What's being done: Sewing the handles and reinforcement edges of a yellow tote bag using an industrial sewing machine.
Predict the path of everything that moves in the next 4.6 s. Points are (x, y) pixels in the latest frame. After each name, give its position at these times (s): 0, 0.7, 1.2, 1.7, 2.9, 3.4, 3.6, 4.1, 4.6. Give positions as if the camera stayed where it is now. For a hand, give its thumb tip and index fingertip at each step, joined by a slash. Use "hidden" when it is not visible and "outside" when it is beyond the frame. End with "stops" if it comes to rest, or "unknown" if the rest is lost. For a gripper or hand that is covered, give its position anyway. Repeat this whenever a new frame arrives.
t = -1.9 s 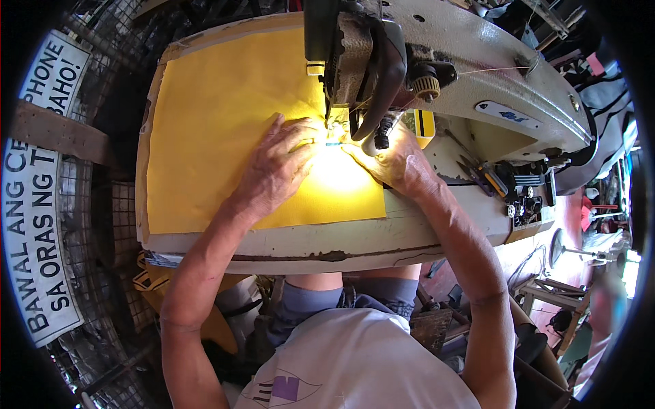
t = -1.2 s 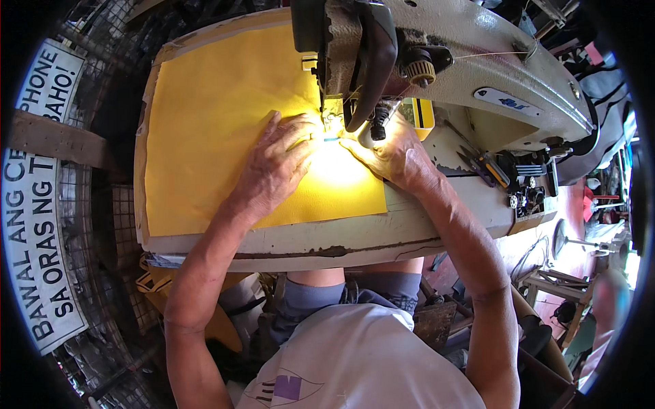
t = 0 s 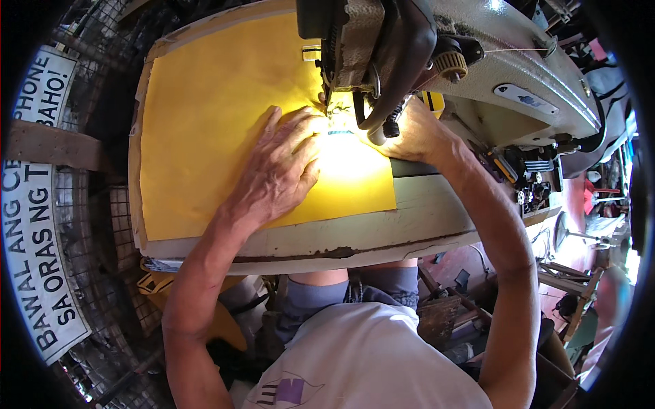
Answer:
yellow tote bag with striped handles: (258, 125) (252, 126) (252, 127) (251, 127) (248, 116) (231, 121) (242, 116) (260, 192) (283, 193)
black sewing machine handwheel: (601, 125) (601, 125) (601, 125) (601, 125) (601, 125) (586, 104) (596, 115) (592, 113) (591, 114)
left hand: (315, 159)/(322, 137) (311, 156)/(316, 133) (312, 163)/(317, 140) (313, 163)/(317, 140) (312, 147)/(318, 122) (313, 145)/(320, 116) (304, 144)/(314, 112) (323, 167)/(315, 130) (321, 168)/(319, 137)
right hand: (357, 133)/(369, 123) (511, 169)/(528, 154) (510, 172)/(520, 156) (505, 170)/(526, 153) (406, 166)/(401, 147) (595, 94)/(590, 84) (585, 151)/(584, 139) (597, 130)/(586, 119) (605, 99)/(605, 92)

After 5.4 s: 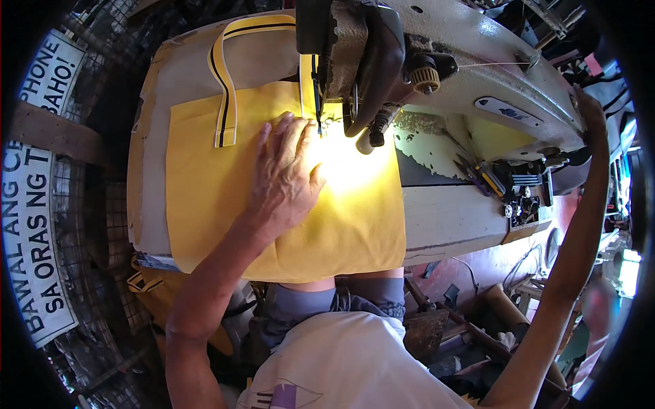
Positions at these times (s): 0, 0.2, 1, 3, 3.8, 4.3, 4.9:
yellow tote bag with striped handles: (285, 184) (288, 184) (287, 186) (391, 183) stops
left hand: (321, 165)/(315, 125) (321, 164)/(317, 126) (321, 158)/(317, 119) (354, 182)/(334, 132) (344, 178)/(318, 120) (346, 177)/(316, 112) (343, 171)/(321, 116)
right hand: (580, 97)/(577, 90) (583, 126)/(582, 108) (592, 158)/(584, 147) (584, 84)/(585, 81) (578, 102)/(574, 91) (595, 113)/(595, 105) (584, 150)/(578, 143)

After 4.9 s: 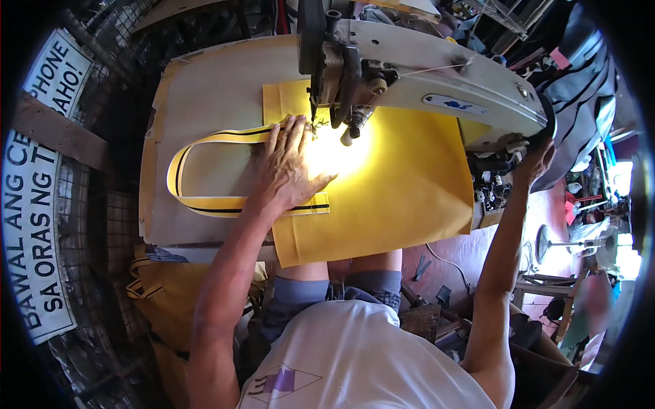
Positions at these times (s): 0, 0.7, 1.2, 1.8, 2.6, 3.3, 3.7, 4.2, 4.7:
yellow tote bag with striped handles: (370, 179) (371, 180) (347, 162) (314, 125) (302, 112) (303, 109) (300, 115) (304, 112) (259, 131)
left hand: (330, 171)/(310, 126) (311, 94)/(306, 77) (277, 136)/(269, 112) (313, 176)/(307, 141) (314, 177)/(307, 135) (315, 169)/(309, 124) (312, 170)/(307, 124) (298, 120)/(304, 92) (265, 157)/(240, 131)
right hand: (550, 136)/(545, 131) (438, 231)/(455, 220) (384, 146)/(383, 135) (336, 175)/(328, 153) (375, 173)/(373, 147) (541, 84)/(540, 79) (560, 108)/(557, 104) (535, 160)/(545, 152) (426, 155)/(416, 128)

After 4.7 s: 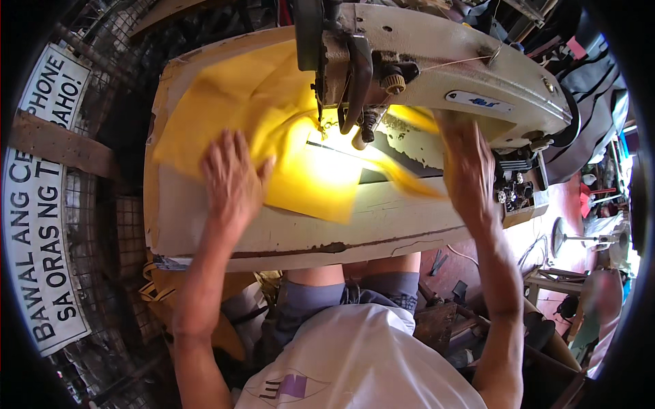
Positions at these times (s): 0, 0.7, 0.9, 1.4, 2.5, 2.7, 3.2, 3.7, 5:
yellow tote bag with striped handles: (264, 131) (257, 145) (254, 144) (253, 133) (258, 127) (260, 126) (256, 132) (253, 131) (218, 182)
left hand: (273, 158)/(245, 132) (330, 184)/(313, 146) (327, 188)/(310, 147) (325, 180)/(309, 139) (320, 175)/(316, 134) (318, 176)/(315, 135) (323, 180)/(314, 136) (322, 176)/(312, 135) (239, 162)/(220, 145)
right hand: (447, 153)/(436, 123) (352, 177)/(345, 152) (352, 179)/(344, 155) (444, 179)/(446, 155) (497, 183)/(507, 166) (496, 184)/(503, 167) (558, 144)/(570, 128) (560, 75)/(559, 71) (578, 122)/(583, 115)

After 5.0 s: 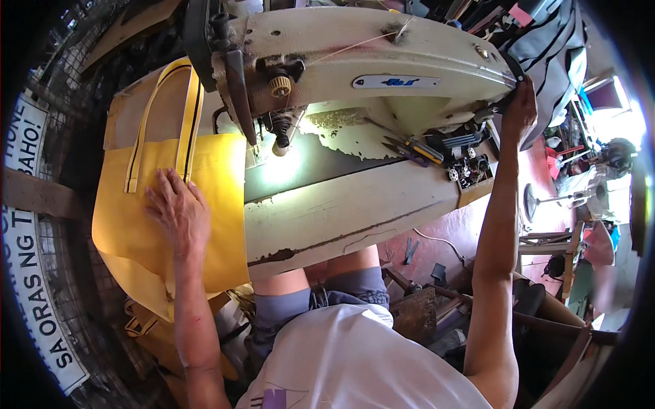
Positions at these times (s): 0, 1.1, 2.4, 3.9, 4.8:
yellow tote bag with striped handles: (172, 210) (182, 223) (174, 229) (143, 232) (182, 230)
dark thread snips: (407, 152) (305, 198) (234, 199) (384, 173) (401, 172)
left hand: (187, 187)/(168, 173) (211, 170)/(209, 171) (211, 170)/(210, 161) (173, 200)/(180, 187) (151, 291)/(150, 287)
right hand: (524, 88)/(530, 81) (321, 198)/(315, 184) (237, 202)/(240, 193) (375, 170)/(380, 156) (259, 236)/(246, 212)

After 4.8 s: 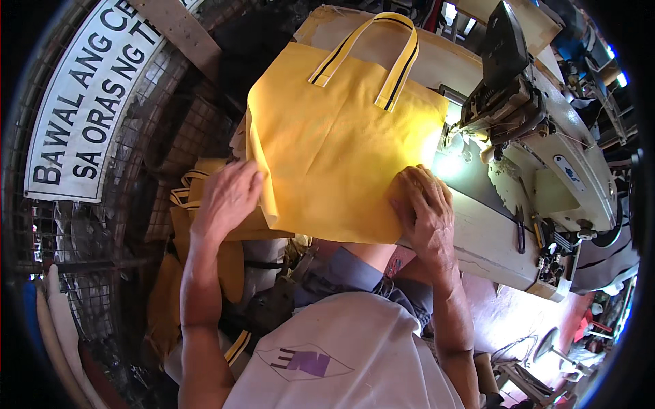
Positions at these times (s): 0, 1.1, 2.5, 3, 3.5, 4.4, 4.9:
yellow tote bag with striped handles: (343, 148) (346, 150) (218, 135) (242, 199) (236, 199) (242, 200) (248, 204)
left hand: (261, 175)/(261, 171) (287, 88)/(304, 60) (183, 142)/(174, 126) (214, 233)/(201, 227) (278, 220)/(271, 204) (252, 221)/(246, 211) (196, 227)/(193, 225)
right hand: (401, 201)/(409, 176) (428, 185)/(429, 166) unknown

